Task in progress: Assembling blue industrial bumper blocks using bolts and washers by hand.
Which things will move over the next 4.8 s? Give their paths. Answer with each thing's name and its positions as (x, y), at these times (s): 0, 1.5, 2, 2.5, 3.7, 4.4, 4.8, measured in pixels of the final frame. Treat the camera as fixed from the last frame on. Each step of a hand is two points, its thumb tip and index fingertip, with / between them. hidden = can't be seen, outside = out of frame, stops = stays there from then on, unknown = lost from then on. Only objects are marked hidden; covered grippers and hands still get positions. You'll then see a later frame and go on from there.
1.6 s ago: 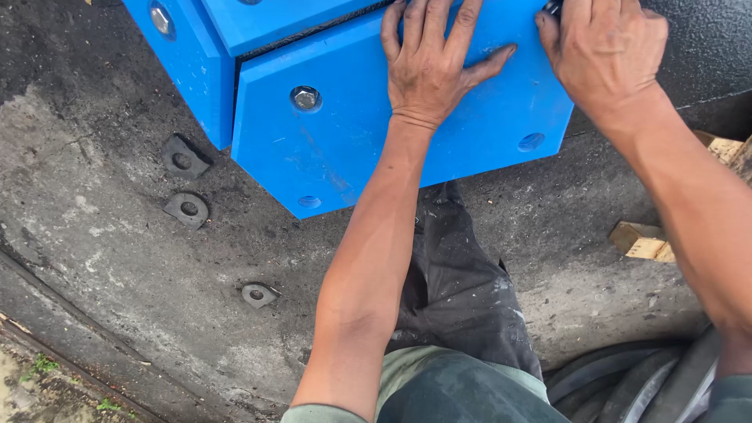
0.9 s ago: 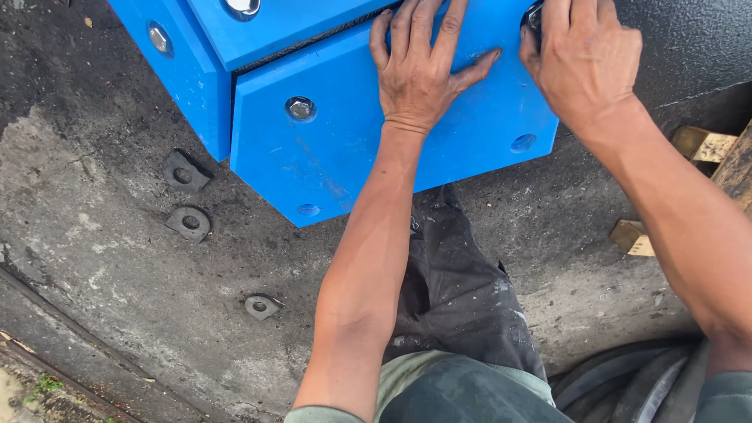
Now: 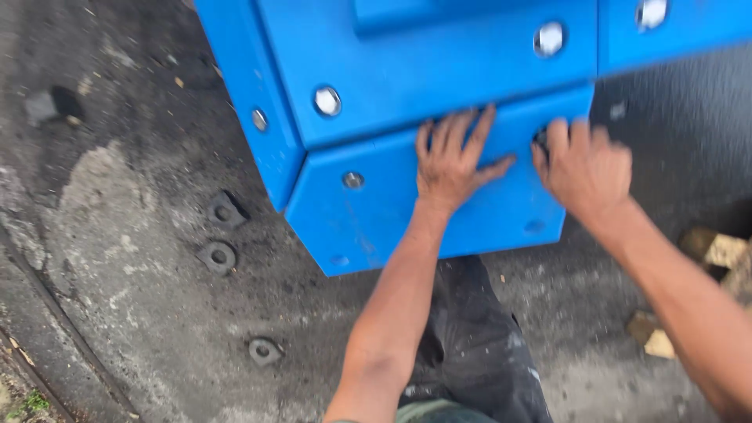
steel hex bolt with washer: (542, 139) (547, 84) hidden hidden hidden hidden hidden
steel hex bolt with washer: hidden hidden (431, 168) (427, 204) (636, 31) (604, 45) (588, 54)
steel hex bolt with washer: hidden hidden hidden (422, 233) (540, 105) (523, 118) (483, 124)
left hand: (514, 152)/(492, 106) (490, 116)/(479, 98) (429, 157)/(453, 154) (425, 201)/(444, 196) (551, 89)/(553, 103) (535, 99)/(535, 106) (496, 105)/(496, 112)

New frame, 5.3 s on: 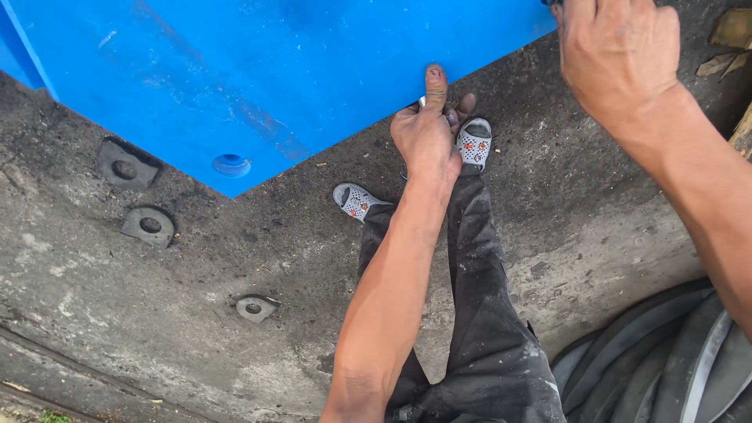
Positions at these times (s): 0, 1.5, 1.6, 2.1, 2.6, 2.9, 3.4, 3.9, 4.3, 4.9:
steel hex bolt with washer: hidden hidden hidden (574, 18) (599, 25) hidden hidden hidden hidden hidden
steel hex bolt with washer: (422, 102) (427, 107) (426, 108) (431, 124) (411, 207) (378, 199) (325, 185) (313, 187) (319, 193) (245, 161)
left hand: (433, 71)/(440, 78) (442, 77)/(446, 91) (440, 82)/(444, 91) (442, 96)/(442, 106) (388, 170)/(415, 185) (383, 270)/(389, 234) (290, 183)/(231, 139) (267, 179)/(178, 151) (266, 179)/(175, 155) (258, 182)/(183, 152)
right hand: (567, 13)/(585, 11) (553, 18)/(579, 17) (553, 10)/(574, 17) (545, 33)/(574, 40) (458, 210)/(465, 191) (364, 255)/(363, 238) (330, 200)/(339, 179) (317, 212)/(332, 179) (326, 209)/(335, 182) (243, 174)/(250, 164)

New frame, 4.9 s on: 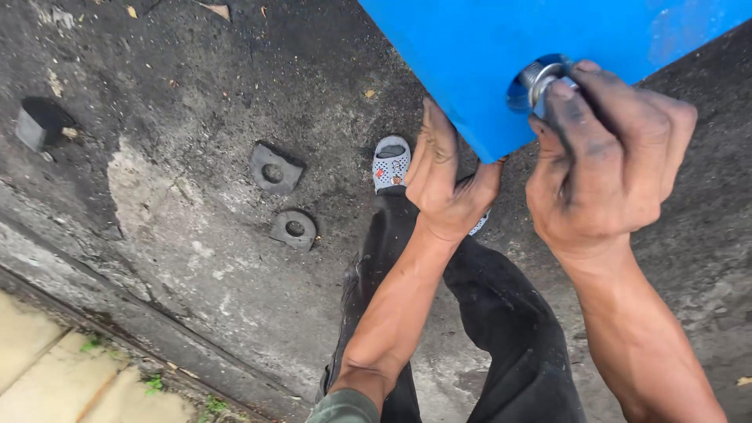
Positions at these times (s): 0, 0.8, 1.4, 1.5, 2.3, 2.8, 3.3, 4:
steel hex bolt with washer: (545, 86) (479, 111) (489, 120) (494, 114) (475, 118) (489, 101) (476, 101) (540, 109)
left hand: (491, 139)/(426, 99) (484, 146)/(430, 107) (481, 152)/(443, 115) (475, 151)/(444, 115) (481, 151)/(440, 118) (483, 148)/(441, 113) (484, 147)/(441, 112) (505, 157)/(474, 113)
right hand: (533, 109)/(557, 87) (516, 134)/(544, 103) (526, 139)/(565, 148) (523, 131)/(568, 146) (511, 136)/(543, 123) (512, 121)/(546, 131) (505, 123)/(549, 126) (540, 136)/(600, 122)

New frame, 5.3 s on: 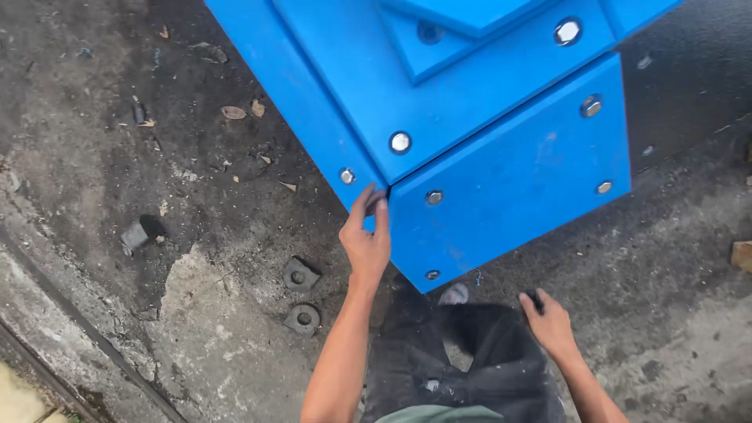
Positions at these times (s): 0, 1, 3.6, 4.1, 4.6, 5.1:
blue pad with cut corner: (470, 12) outside outside stops
left hand: (379, 202)/(370, 185) outside (492, 6)/(464, 4) (487, 4)/(458, 4) (486, 9)/(456, 11) (480, 10)/(451, 12)
right hand: (522, 297)/(532, 300) outside unknown

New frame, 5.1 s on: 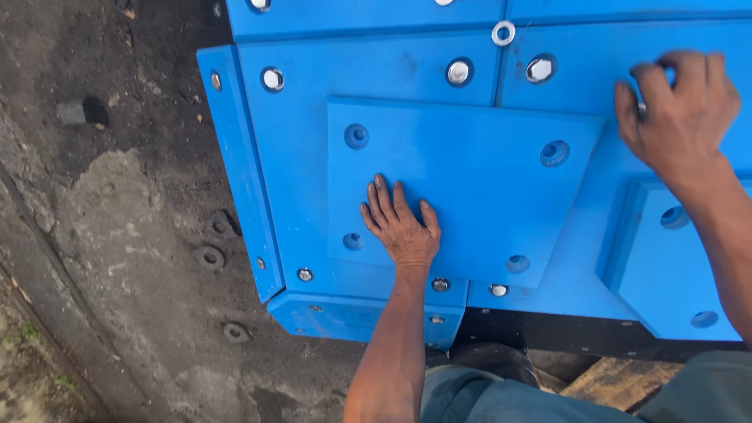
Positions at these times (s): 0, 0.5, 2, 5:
steel hex bolt: hidden hidden (643, 98) (608, 69)
steel hex bolt: (642, 108) (643, 129) stops
flat steel washer: (503, 33) (496, 17) hidden (563, 95)
left hand: (419, 199)/(395, 181) (415, 194)/(391, 176) (409, 189)/(384, 171) (400, 187)/(376, 168)
right hand: (619, 89)/(634, 77) (554, 22)/(547, 22) (596, 63)/(591, 68) (597, 74)/(603, 60)

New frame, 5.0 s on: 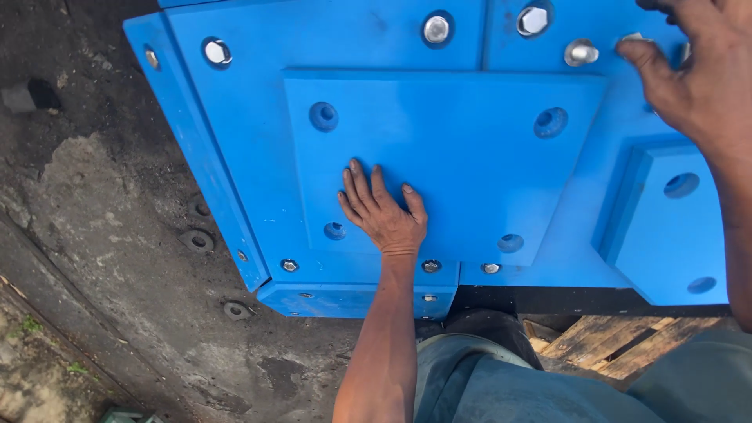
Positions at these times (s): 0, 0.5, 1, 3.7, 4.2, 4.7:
steel hex bolt: (635, 41) (603, 46) (560, 54) stops
left hand: (401, 183)/(372, 166) (390, 181)/(361, 163) (392, 187)/(363, 168) (378, 187)/(350, 170) (366, 186)/(336, 170) (366, 181)/(335, 163)

